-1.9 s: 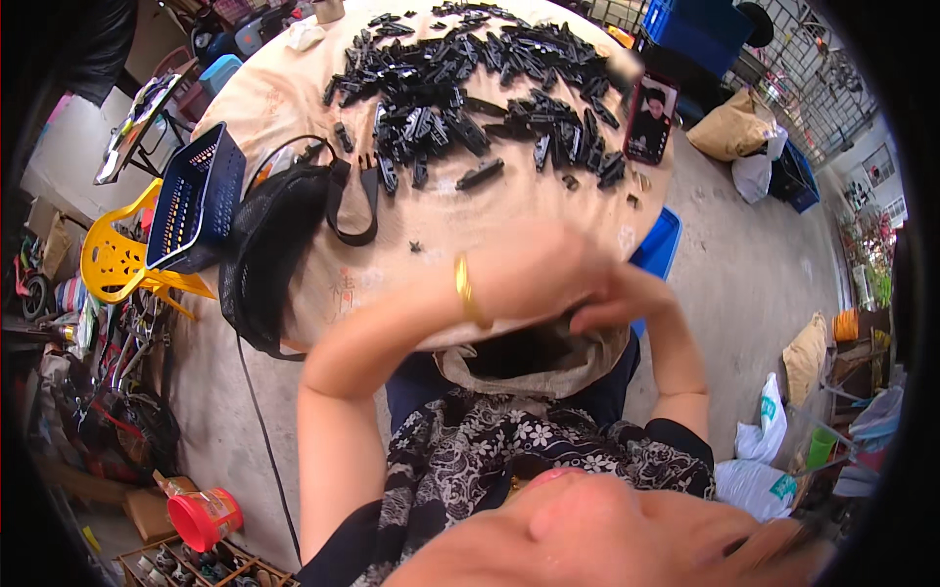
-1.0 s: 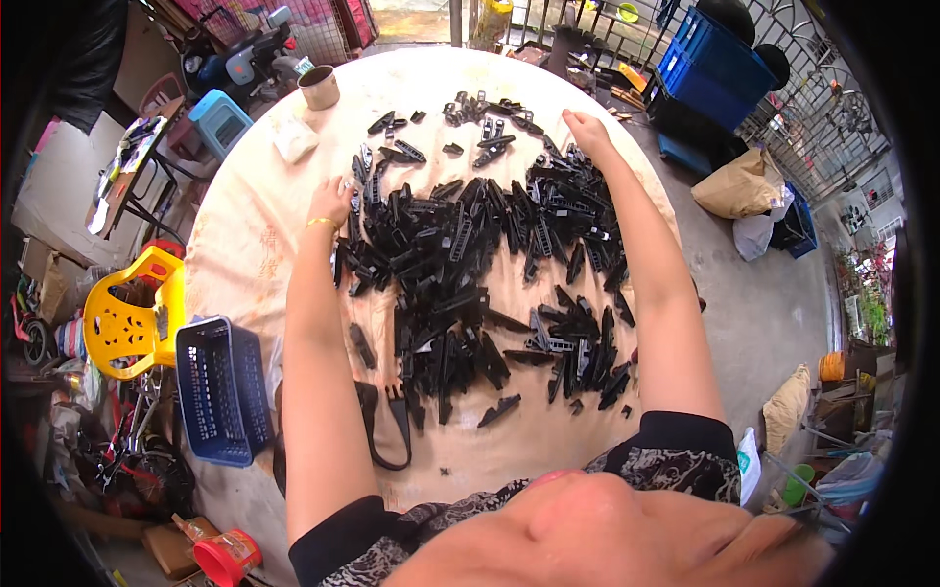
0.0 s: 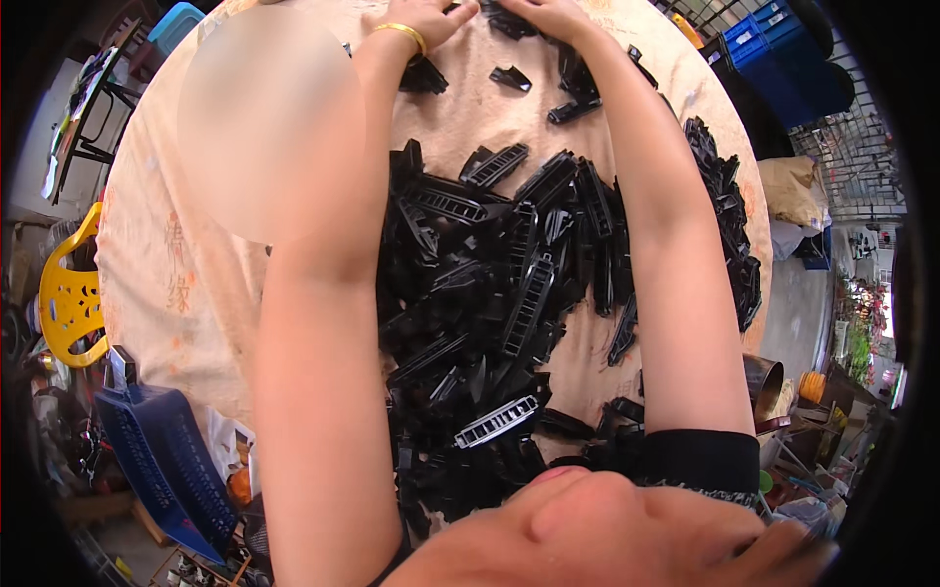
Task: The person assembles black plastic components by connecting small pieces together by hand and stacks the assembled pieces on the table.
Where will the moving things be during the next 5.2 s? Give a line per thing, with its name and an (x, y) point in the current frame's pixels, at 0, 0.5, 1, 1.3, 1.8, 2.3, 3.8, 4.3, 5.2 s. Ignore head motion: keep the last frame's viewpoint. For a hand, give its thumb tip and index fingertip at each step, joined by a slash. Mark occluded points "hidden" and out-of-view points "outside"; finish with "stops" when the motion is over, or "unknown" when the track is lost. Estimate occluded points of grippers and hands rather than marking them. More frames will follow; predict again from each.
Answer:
pile of black plastic parts: (499, 279) (494, 325) (485, 316) (507, 320) (529, 388) (593, 338) (556, 392) (517, 436) (512, 431)
left hand: (475, 13)/outside (533, 243)/(536, 219) (363, 63)/(352, 37) (480, 122)/(481, 92) (628, 362)/(601, 334) (699, 138)/(672, 113) (698, 284)/(702, 271) (585, 455)/(592, 404) (577, 332)/(586, 308)
right hand: (493, 3)/outside (609, 264)/(571, 234) (596, 37)/(603, 35) (517, 144)/(508, 123) (694, 309)/(669, 322) (698, 148)/(695, 156) (697, 311)/(687, 292) (573, 518)/(585, 438) (592, 406)/(612, 362)

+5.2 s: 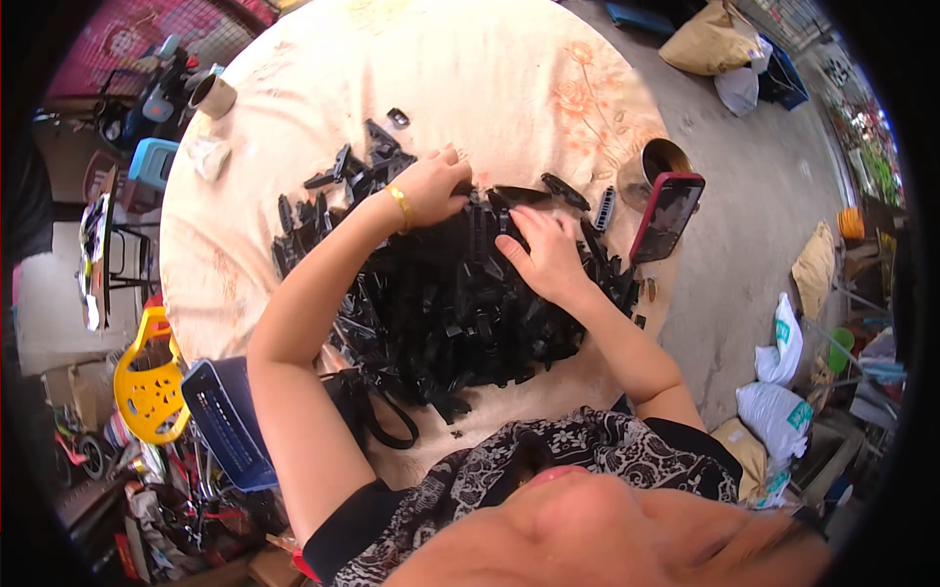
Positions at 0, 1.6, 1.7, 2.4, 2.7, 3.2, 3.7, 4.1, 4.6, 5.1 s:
pile of black plastic parts: (448, 286) (478, 382) stops
long black plastic piece: hidden hidden hidden hidden (559, 379) (546, 388) (536, 397) (537, 403) (566, 439) hidden
left hand: (463, 200)/(465, 183) (545, 355)/(557, 331) (531, 357)/(546, 334) (531, 360)/(527, 347) (548, 391)/(551, 383) (534, 400)/(531, 390) (525, 403)/(521, 393) (527, 409)/(524, 400) (531, 402)/(526, 390) (533, 409)/(538, 396)
right hand: (496, 244)/(514, 213) (601, 326)/(597, 314) (608, 308)/(607, 294) (610, 380)/(606, 378) (606, 242)/(608, 224) (572, 370)/(563, 362) (566, 390)/(559, 381) (558, 402)/(552, 395) (584, 433)/(576, 424) (531, 361)/(530, 346)

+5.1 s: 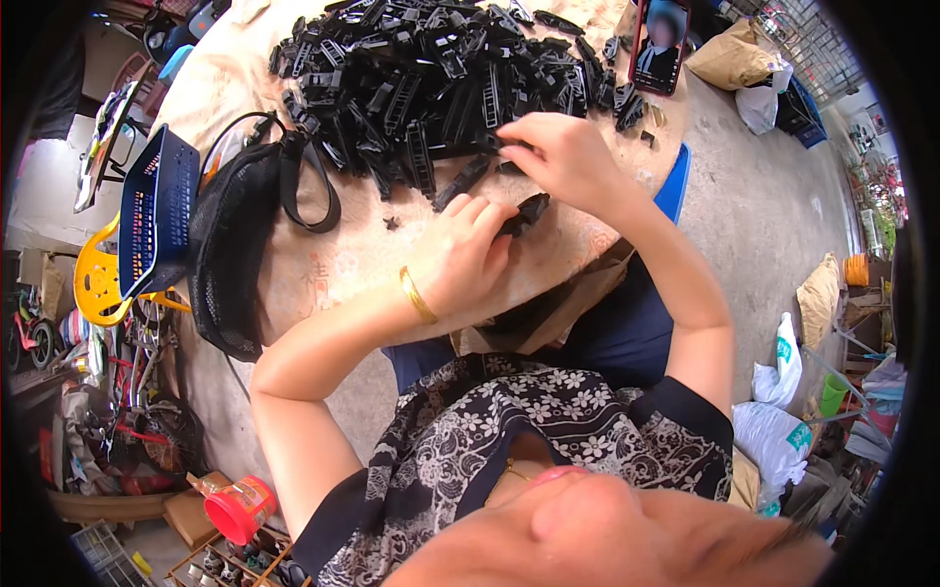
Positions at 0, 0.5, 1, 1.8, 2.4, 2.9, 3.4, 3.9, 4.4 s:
long black plastic piece: (524, 214) (506, 220) (501, 243) (502, 234) (504, 236) (545, 303) hidden hidden hidden
long black plastic piece: (463, 181) (463, 181) (463, 181) (463, 181) (463, 181) (463, 181) (483, 211) (486, 227) (496, 229)
small black plastic clip: hidden hidden (540, 211) (533, 226) (536, 231) hidden hidden hidden hidden
left hand: (503, 242)/(513, 213) (498, 243)/(504, 210) (498, 260)/(512, 221) (493, 250)/(483, 227) (499, 253)/(489, 232) (506, 261)/(496, 231) (485, 215)/(485, 188) (472, 216)/(497, 198) (494, 231)/(498, 208)
right hand: (508, 155)/(509, 139) (553, 199)/(538, 183) (551, 215)/(534, 194) (550, 240)/(541, 213) (556, 244)/(549, 221) (566, 314)/(558, 290) (518, 137)/(508, 119) (486, 93)/(483, 67) (521, 122)/(523, 113)

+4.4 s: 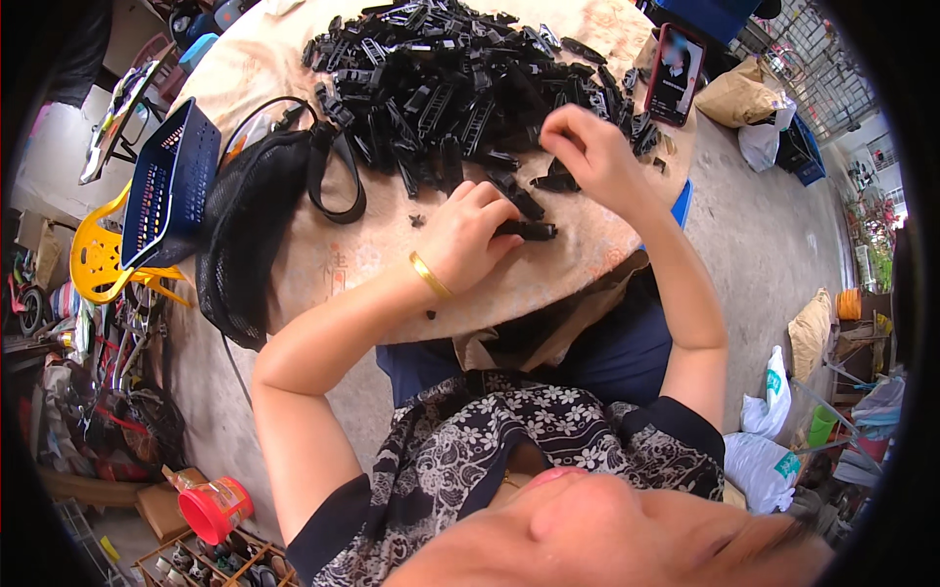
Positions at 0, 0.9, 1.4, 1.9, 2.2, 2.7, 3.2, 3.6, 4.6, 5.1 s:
long black plastic piece: (524, 230) (529, 228) (556, 256) hidden hidden hidden hidden hidden hidden hidden
long black plastic piece: (515, 195) (515, 195) (515, 195) (529, 220) (527, 223) (522, 223) (517, 226) (517, 238) (540, 263) (540, 263)
long black plastic piece: hidden hidden hidden hidden (496, 176) (496, 176) (496, 176) (496, 176) (519, 232) (522, 233)
small black plastic clip: hidden hidden hidden hidden hidden (526, 117) (540, 226) hidden hidden hidden
right hand: (547, 138)/(549, 130) (561, 246)/(561, 225) (573, 273)/(567, 251) (563, 160)/(556, 149) (531, 133)/(529, 126) (537, 136)/(536, 117) (560, 236)/(551, 216) (544, 254)/(539, 235) (518, 106)/(494, 82) (548, 198)/(540, 189)

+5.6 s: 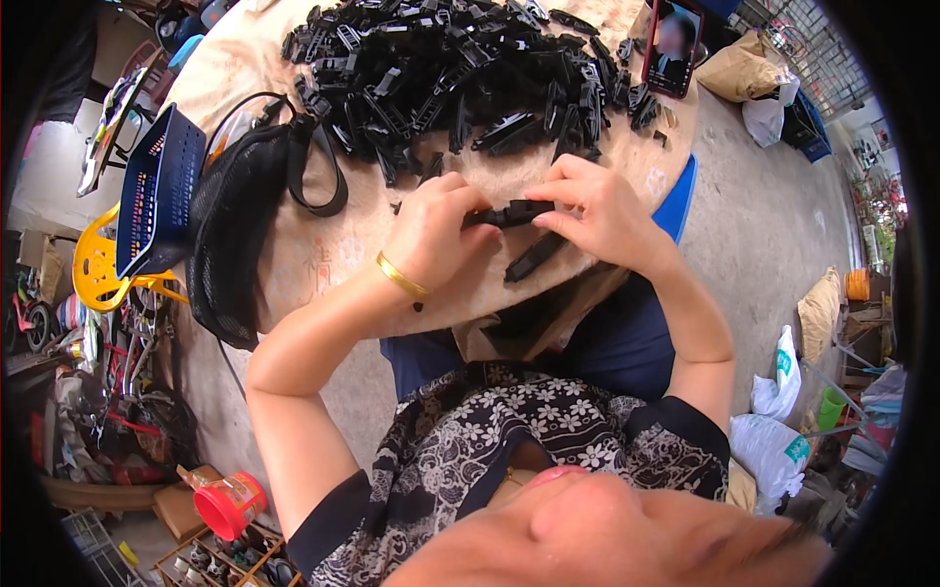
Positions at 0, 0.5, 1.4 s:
brown woven sack: (532, 320) (532, 320) (566, 304)
left hand: (489, 233)/(480, 208) (503, 235)/(492, 217) (559, 363)/(568, 343)
right hand: (544, 220)/(535, 196) (535, 237)/(525, 200) (536, 307)/(533, 286)

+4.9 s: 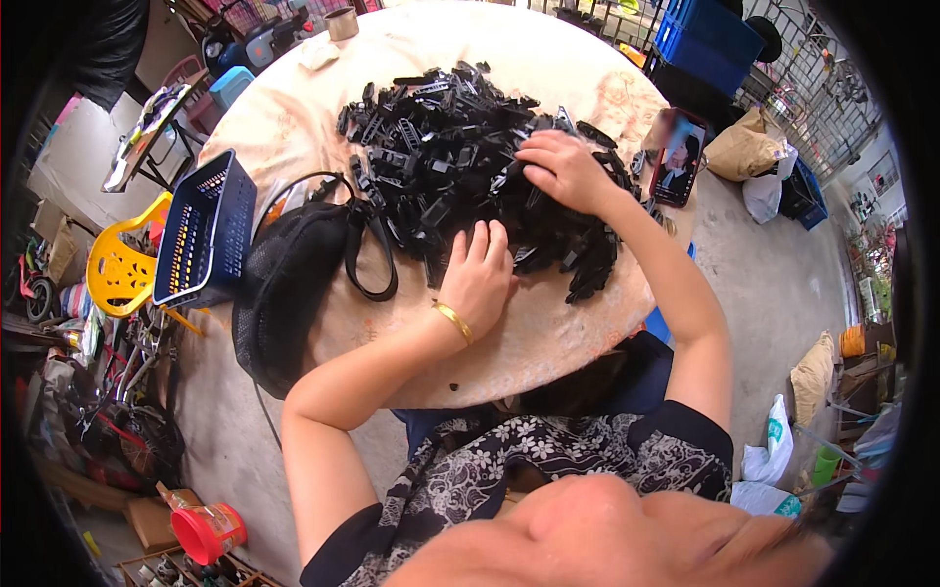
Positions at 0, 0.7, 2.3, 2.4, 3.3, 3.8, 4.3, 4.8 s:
long black plastic piece: hidden hidden (534, 313) (533, 313) (550, 327) (549, 324) (538, 313) (555, 332)
small black plastic clip: hidden hidden (562, 277) (563, 276) (556, 303) (561, 301) (561, 310) hidden
left hand: (511, 280)/(498, 247) (487, 273)/(504, 241) (519, 321)/(537, 299) (515, 317)/(533, 295) (531, 341)/(542, 310) (522, 331)/(538, 310) (516, 322)/(519, 306) (529, 330)/(529, 306)
right hand: (527, 172)/(520, 157) (578, 292)/(576, 228) (571, 288)/(562, 267) (572, 287)/(565, 265) (564, 317)/(554, 305) (574, 308)/(563, 289) (576, 323)/(574, 307) (566, 337)/(565, 321)

